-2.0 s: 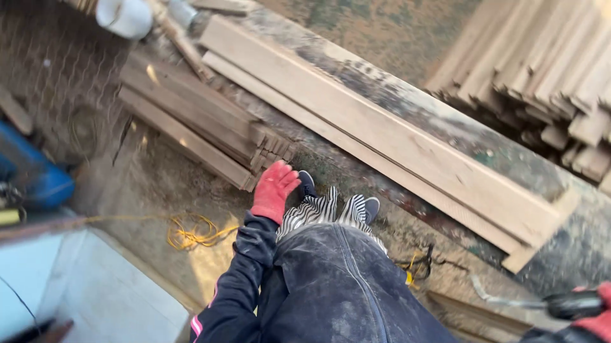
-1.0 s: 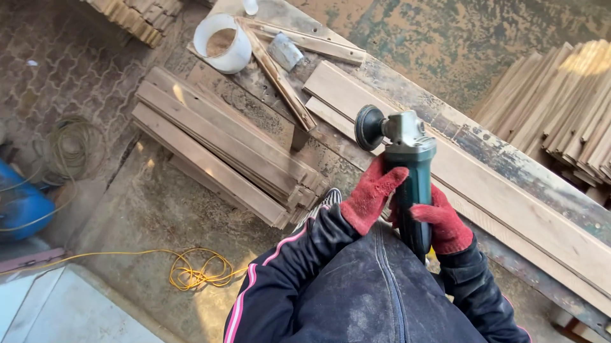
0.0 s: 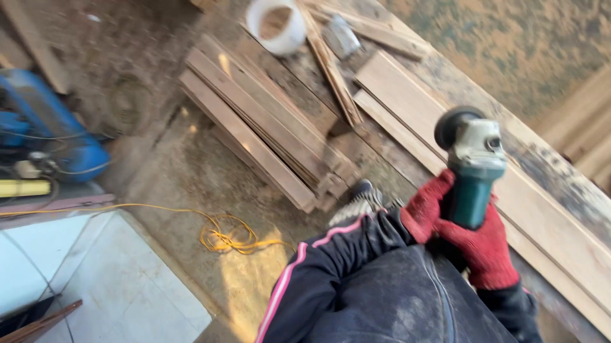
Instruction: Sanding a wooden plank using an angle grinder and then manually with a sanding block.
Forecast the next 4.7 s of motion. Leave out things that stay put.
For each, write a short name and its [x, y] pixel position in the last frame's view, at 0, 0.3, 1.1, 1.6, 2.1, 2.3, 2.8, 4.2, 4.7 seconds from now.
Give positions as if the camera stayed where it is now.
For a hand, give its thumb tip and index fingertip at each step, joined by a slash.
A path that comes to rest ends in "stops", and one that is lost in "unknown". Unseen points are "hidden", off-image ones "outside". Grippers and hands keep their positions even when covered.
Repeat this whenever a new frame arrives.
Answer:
teal angle grinder: [474, 179] [449, 185] [448, 179] [445, 175] [396, 128] [385, 112] [406, 117] [473, 182] [430, 133]
left hand: [447, 176]/[467, 179] [469, 212]/[460, 188] [469, 207]/[449, 187] [460, 205]/[442, 184] [417, 154]/[402, 139] [409, 137]/[392, 124] [425, 142]/[412, 129] [486, 214]/[474, 190] [447, 164]/[434, 147]
right hand: [439, 228]/[457, 203] [429, 236]/[444, 211] [415, 224]/[442, 211] [408, 215]/[436, 207] [364, 168]/[392, 153] [361, 153]/[388, 139] [371, 158]/[400, 148] [420, 211]/[447, 213] [394, 169]/[422, 164]

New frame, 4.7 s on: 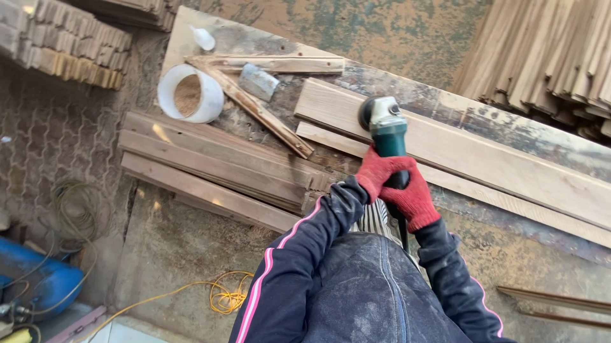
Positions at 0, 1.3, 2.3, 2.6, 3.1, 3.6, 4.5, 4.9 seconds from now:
teal angle grinder: [389, 137] [425, 164] [372, 152] [328, 135] [383, 147] [375, 144] [323, 122] [350, 130]
left hand: [416, 163]/[397, 147] [451, 196]/[430, 172] [402, 175]/[379, 159] [358, 153]/[338, 143] [409, 171]/[391, 157] [402, 168]/[384, 152] [356, 140]/[337, 130] [378, 148]/[360, 137]
right hand: [369, 187]/[392, 168] [395, 212]/[419, 195] [354, 201]/[378, 179] [323, 189]/[347, 165] [358, 201]/[384, 176] [350, 198]/[376, 174] [318, 176]/[342, 153] [332, 186]/[359, 163]

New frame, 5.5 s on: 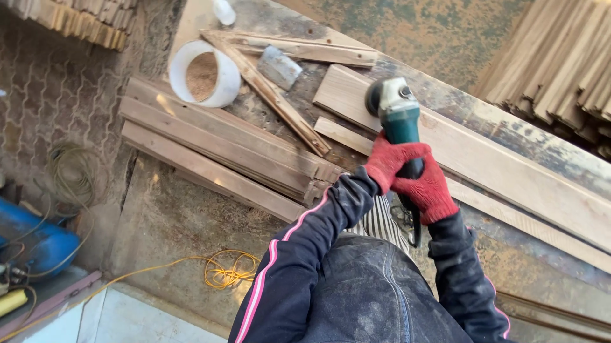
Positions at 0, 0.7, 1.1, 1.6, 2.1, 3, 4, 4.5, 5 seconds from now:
teal angle grinder: [400, 123] [435, 149] [349, 99] [351, 99] [386, 119] outside hidden hidden [602, 305]
wide pale wooden plank: [482, 159] [482, 159] [482, 159] [482, 159] [482, 159] [472, 164] [438, 157] [439, 168] [461, 176]
left hand: [429, 148]/[408, 134] [458, 175]/[438, 155] [378, 118]/[359, 108] [380, 117]/[361, 108] [414, 146]/[392, 126] [553, 228]/[600, 204] [448, 188]/[478, 142] [456, 192]/[465, 152] [482, 191]/[494, 158]
right hand: [379, 178]/[406, 158] [401, 197]/[425, 183] [335, 155]/[361, 132] [336, 157]/[362, 132] [369, 173]/[388, 152] outside unknown

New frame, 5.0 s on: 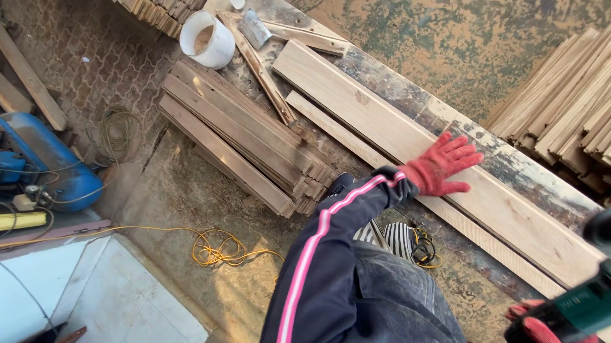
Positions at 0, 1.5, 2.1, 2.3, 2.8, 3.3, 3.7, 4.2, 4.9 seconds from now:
teal angle grinder: [582, 305] [345, 127] [314, 105] [341, 117] [395, 156] [340, 115] [316, 100] [346, 121] [316, 97]
wide pale wooden plank: [449, 171] [403, 154] stops
left hand: [470, 190]/[481, 156] [352, 129]/[359, 136] [339, 122]/[332, 112] [366, 132]/[360, 126] [414, 180]/[408, 168] [366, 129]/[360, 125] [339, 111]/[335, 108] [369, 136]/[362, 130] [339, 110]/[335, 109]
right hand: [545, 331]/[563, 310] [328, 173]/[353, 150] [301, 152]/[326, 126] [324, 165]/[351, 139] [368, 197]/[394, 180] [320, 163]/[347, 138] [308, 149]/[332, 121] [325, 168]/[352, 146] [304, 145]/[327, 118]

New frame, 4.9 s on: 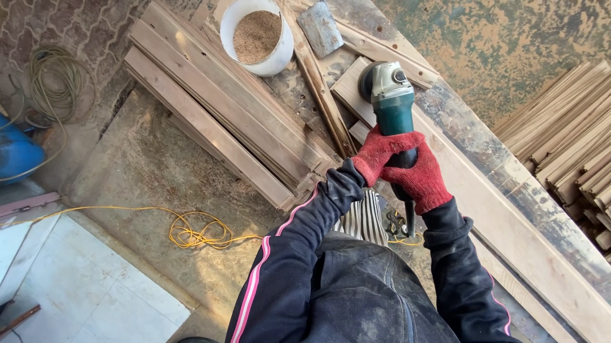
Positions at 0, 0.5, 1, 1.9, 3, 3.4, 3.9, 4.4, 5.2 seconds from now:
teal angle grinder: [393, 112] [408, 131] [487, 214] [371, 120] [388, 118] [368, 130] [485, 240] [424, 201] [453, 224]
left hand: [422, 141]/[404, 127] [435, 158]/[421, 144] [502, 251]/[488, 227] [399, 149]/[382, 130] [410, 146]/[397, 126] [398, 150]/[382, 135] [492, 281]/[487, 258] [446, 235]/[433, 211] [472, 257]/[462, 238]
right hand: [371, 168]/[398, 139] [383, 189]/[409, 160] [441, 256]/[463, 249] [353, 181]/[379, 144] [368, 176]/[389, 149] [356, 190]/[380, 152] [440, 279]/[461, 266] [385, 242]/[414, 223] [408, 264]/[437, 245]

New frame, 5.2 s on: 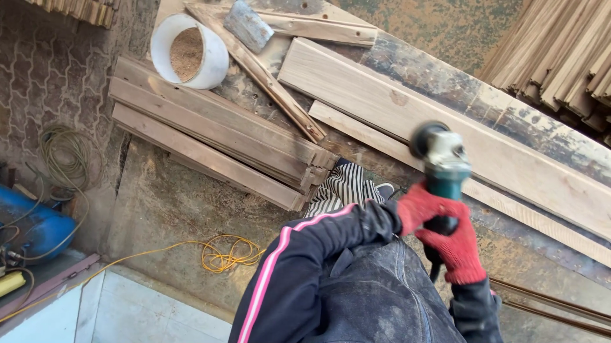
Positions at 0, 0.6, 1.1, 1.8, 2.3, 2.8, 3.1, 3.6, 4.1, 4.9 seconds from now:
teal angle grinder: [445, 179] [396, 117] [417, 134] [334, 86] [357, 94] [412, 123] [469, 167] [364, 90] [354, 78] [324, 75]
left hand: [471, 207]/[459, 190] [425, 140]/[411, 130] [450, 157]/[434, 146] [372, 93]/[358, 94] [387, 107]/[374, 106] [447, 145]/[432, 137] [481, 198]/[470, 183] [397, 109]/[383, 104] [388, 95]/[374, 91] [358, 93]/[340, 88]
right hand: [409, 232]/[436, 204] [371, 177]/[398, 150] [386, 190]/[413, 164] [332, 150]/[356, 117] [345, 154]/[371, 127] [384, 179]/[412, 154] [433, 219]/[452, 204] [342, 152]/[374, 121] [343, 143]/[371, 116] [319, 140]/[347, 114]

